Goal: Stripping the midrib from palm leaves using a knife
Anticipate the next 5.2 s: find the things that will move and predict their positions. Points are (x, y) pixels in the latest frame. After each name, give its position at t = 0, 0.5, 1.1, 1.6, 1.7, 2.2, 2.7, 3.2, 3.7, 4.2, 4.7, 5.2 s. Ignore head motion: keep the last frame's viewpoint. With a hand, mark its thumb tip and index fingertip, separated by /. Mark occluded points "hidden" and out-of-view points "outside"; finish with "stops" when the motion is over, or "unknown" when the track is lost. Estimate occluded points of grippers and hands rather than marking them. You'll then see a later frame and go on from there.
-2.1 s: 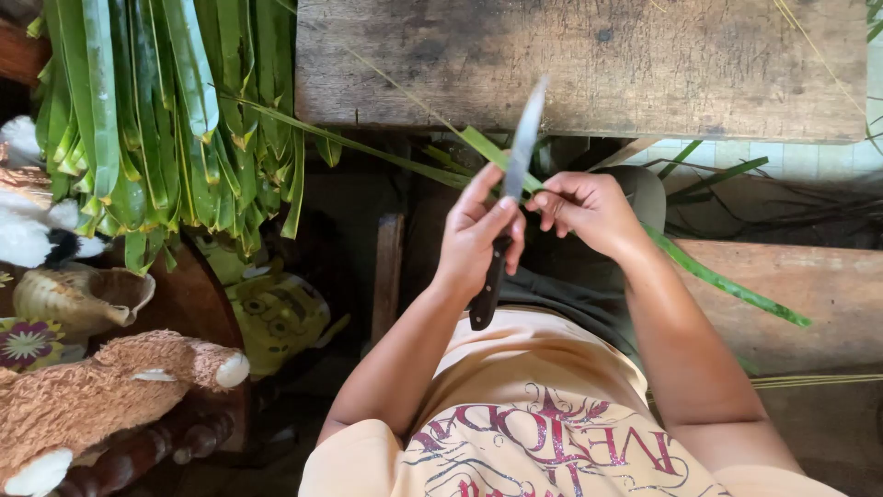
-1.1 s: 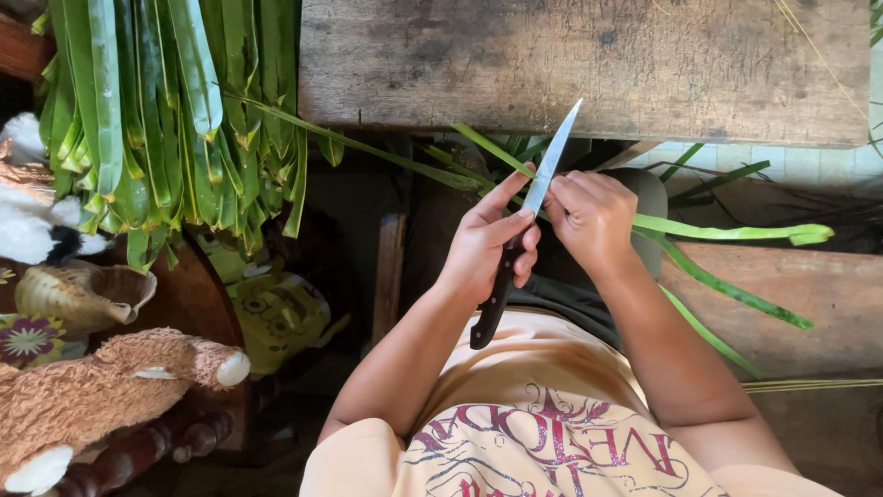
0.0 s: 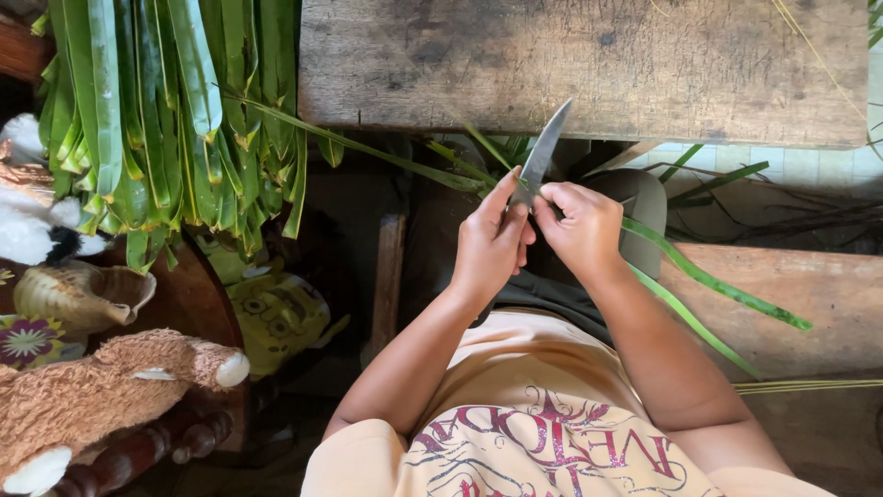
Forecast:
black-handled knife: (520, 207) (509, 200) (498, 190) (494, 186) (494, 186) (492, 188) (515, 208) (526, 211) (529, 209) (522, 203) (512, 196) (539, 225)
green palm leaf with thin midrib: (533, 193) (526, 189) (526, 190) (523, 191) (523, 190) (522, 196) (531, 202) (522, 179) (520, 171) (511, 170) (526, 179) (542, 168)
left hand: (520, 209)/(521, 171) (511, 202)/(510, 163) (499, 193)/(496, 151) (495, 188)/(486, 145) (495, 187)/(484, 144) (493, 189)/(487, 149) (517, 206)/(506, 161) (529, 212)/(523, 164) (531, 209)/(530, 172) (519, 206)/(519, 179) (513, 199)/(511, 168) (544, 222)/(538, 170)
right hand: (540, 193)/(542, 204) (524, 189)/(525, 177) (532, 194)/(516, 173) (548, 201)/(512, 162) (550, 205)/(511, 160) (553, 216)/(506, 159) (539, 197)/(542, 129) (549, 207)/(534, 202) (538, 199)/(533, 196) (543, 202)/(531, 193) (542, 203)/(536, 204) (559, 191)/(556, 190)

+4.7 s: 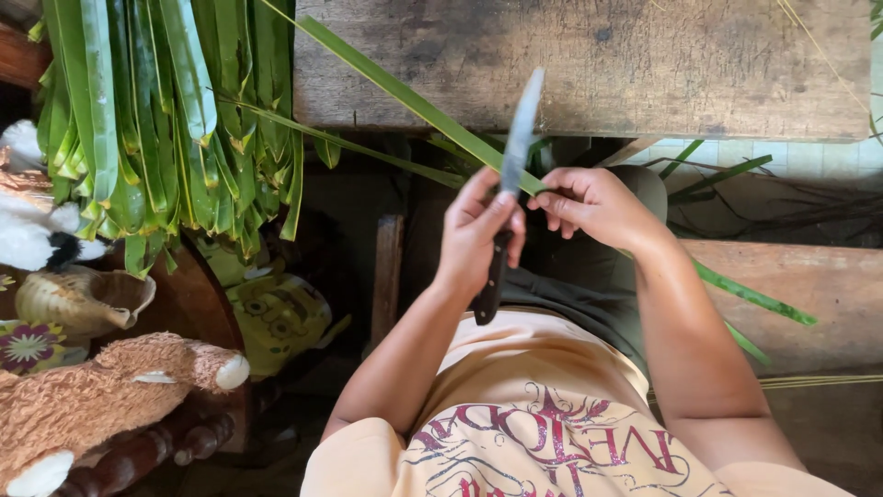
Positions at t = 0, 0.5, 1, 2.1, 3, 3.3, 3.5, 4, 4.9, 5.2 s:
black-handled knife: (508, 195) (535, 224) (528, 221) (508, 206) (499, 199) (500, 197) (515, 202) (501, 192) (506, 192) (518, 202)
green palm leaf with thin midrib: (521, 178) (537, 166) (533, 170) (522, 177) (514, 181) (511, 179) (519, 174) (511, 171) (511, 169) (519, 170)
left hand: (508, 198)/(507, 167) (540, 220)/(533, 168) (529, 211)/(527, 168) (514, 201)/(510, 166) (499, 197)/(492, 162) (501, 201)/(494, 165) (515, 208)/(510, 170) (501, 196)/(494, 159) (505, 199)/(496, 163) (518, 207)/(511, 170)
right hand: (539, 202)/(532, 203) (555, 189)/(552, 188) (546, 186)/(553, 193) (531, 188)/(527, 189) (537, 199)/(523, 190) (538, 193)/(524, 190) (534, 193)/(523, 183) (543, 195)/(529, 185) stops

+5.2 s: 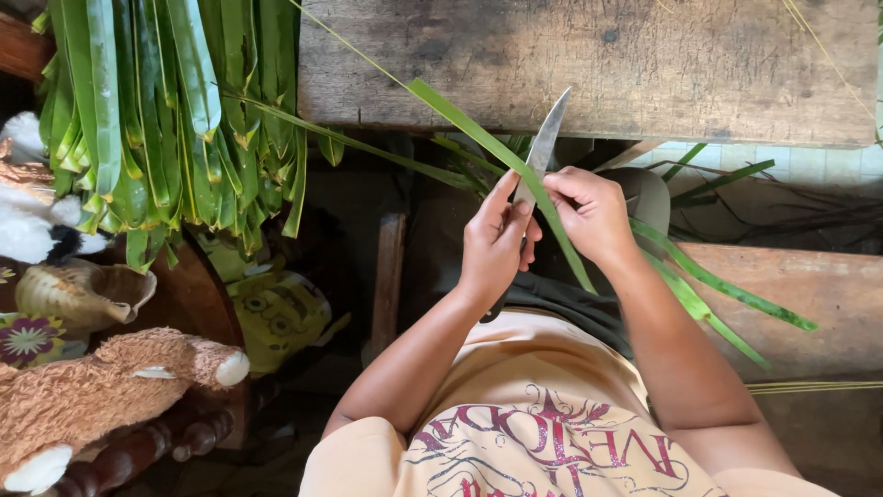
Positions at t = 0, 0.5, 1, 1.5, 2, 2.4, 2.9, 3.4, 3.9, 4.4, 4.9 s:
black-handled knife: (523, 203) (512, 196) (508, 196) (514, 199) (511, 198) (499, 191) (496, 188) (495, 187) (486, 188) (486, 189) (523, 214)
green palm leaf with thin midrib: (524, 171) (512, 171) (510, 173) (514, 177) (512, 179) (503, 178) (503, 178) (503, 178) (504, 179) (533, 189) (540, 178)
left hand: (523, 208)/(517, 170) (511, 203)/(504, 166) (507, 201)/(501, 169) (514, 205)/(510, 169) (511, 202)/(506, 164) (499, 195)/(489, 155) (495, 192)/(482, 151) (495, 190)/(483, 151) (486, 190)/(458, 151) (486, 190)/(448, 152) (525, 212)/(511, 173)
right hand: (549, 194)/(533, 187) (547, 198)/(535, 189) (538, 192)/(531, 188) (536, 190)/(521, 186) (528, 189)/(516, 178) (530, 193)/(513, 172) (537, 203)/(517, 173) (547, 206)/(514, 170) (542, 200)/(507, 170) (541, 195)/(510, 147) (550, 186)/(547, 133)

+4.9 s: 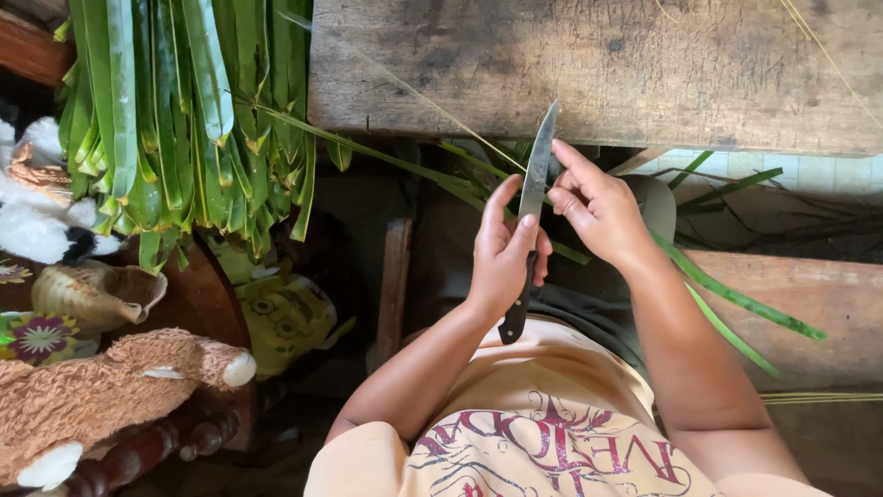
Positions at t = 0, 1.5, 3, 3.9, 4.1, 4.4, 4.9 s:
green palm leaf with thin midrib: (545, 185) (520, 185) (536, 190) (539, 181) (537, 185) (536, 181) (530, 177)
left hand: (530, 219)/(516, 180) (528, 216)/(523, 178) (525, 211)/(524, 181) (535, 219)/(530, 184) (532, 213)/(532, 182) (537, 209)/(535, 174) (524, 202)/(523, 173)
right hand: (555, 193)/(552, 142) (544, 215)/(529, 207) (545, 213)/(541, 224) (552, 200)/(560, 207) (548, 199)/(560, 200) (553, 197)/(553, 204) (552, 199)/(543, 197)

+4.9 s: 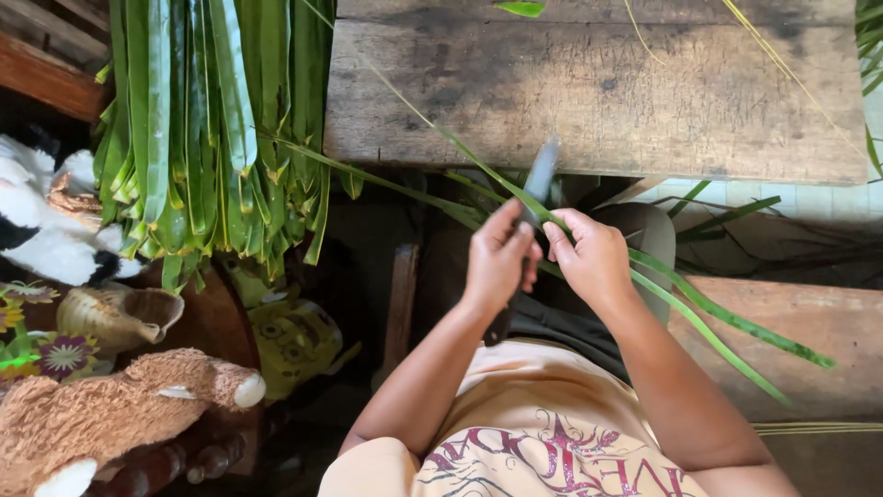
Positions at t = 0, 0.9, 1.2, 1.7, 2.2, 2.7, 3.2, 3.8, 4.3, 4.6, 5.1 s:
black-handled knife: (523, 235) (509, 231) (520, 230) (507, 228) (525, 235) (521, 232) (508, 227) (504, 221) (534, 230) (540, 242) (534, 235)
green palm leaf with thin midrib: (531, 204) (524, 220) (530, 213) (521, 220) (530, 217) (530, 227) (525, 234) (527, 226) (585, 191) (628, 179) (631, 227)
left hand: (526, 228)/(524, 201) (513, 224)/(506, 192) (523, 225)/(514, 193) (510, 221)/(502, 191) (527, 234)/(518, 199) (521, 233)/(505, 195) (509, 230)/(501, 197) (506, 220)/(498, 186) (532, 234)/(527, 195) (538, 243)/(528, 202) (536, 234)/(526, 191)
right hand: (552, 225)/(543, 223) (552, 252)/(532, 221) (548, 234)/(528, 211) (552, 252)/(532, 221) (554, 248)/(530, 213) (565, 255)/(538, 222) (563, 267)/(530, 230) (564, 257)/(540, 227) (585, 204)/(569, 199) (636, 184)/(622, 178) (617, 222)/(599, 215)

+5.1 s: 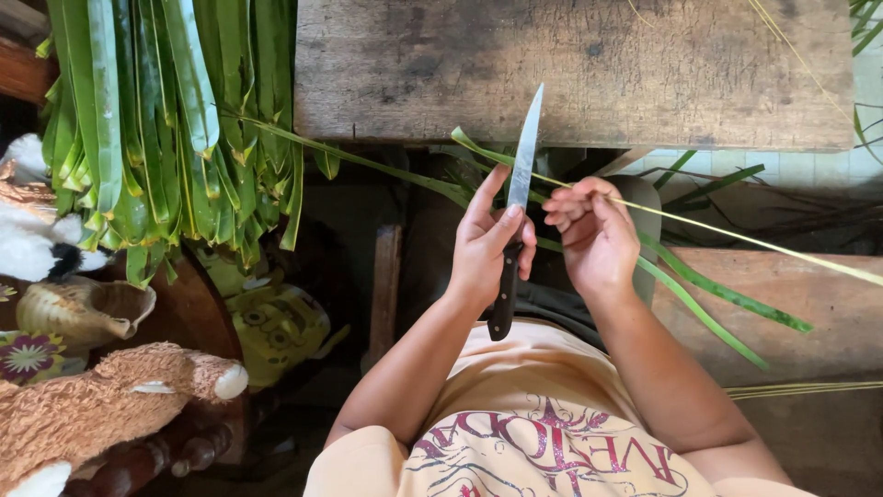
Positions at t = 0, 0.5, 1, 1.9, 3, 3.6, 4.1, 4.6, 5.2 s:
black-handled knife: (515, 211) (513, 212) (521, 214) (500, 200) (503, 206) (491, 201) (509, 212) (535, 231) (532, 231)
green palm leaf with thin midrib: (614, 200) (587, 213) (584, 223) (569, 228) (573, 230) (594, 226) (602, 226) (590, 222) (584, 220)
left hand: (517, 210)/(505, 165) (512, 210)/(509, 176) (519, 217)/(511, 170) (501, 201)/(501, 167) (503, 207)/(479, 157) (492, 206)/(486, 166) (509, 209)/(480, 161) (533, 232)/(541, 183) (529, 234)/(537, 187)
right hand: (600, 195)/(581, 189) (565, 214)/(541, 220) (534, 194)/(527, 200) (544, 210)/(531, 214) (540, 213)/(537, 225) (556, 214)/(550, 217) (561, 208)/(556, 204) stops

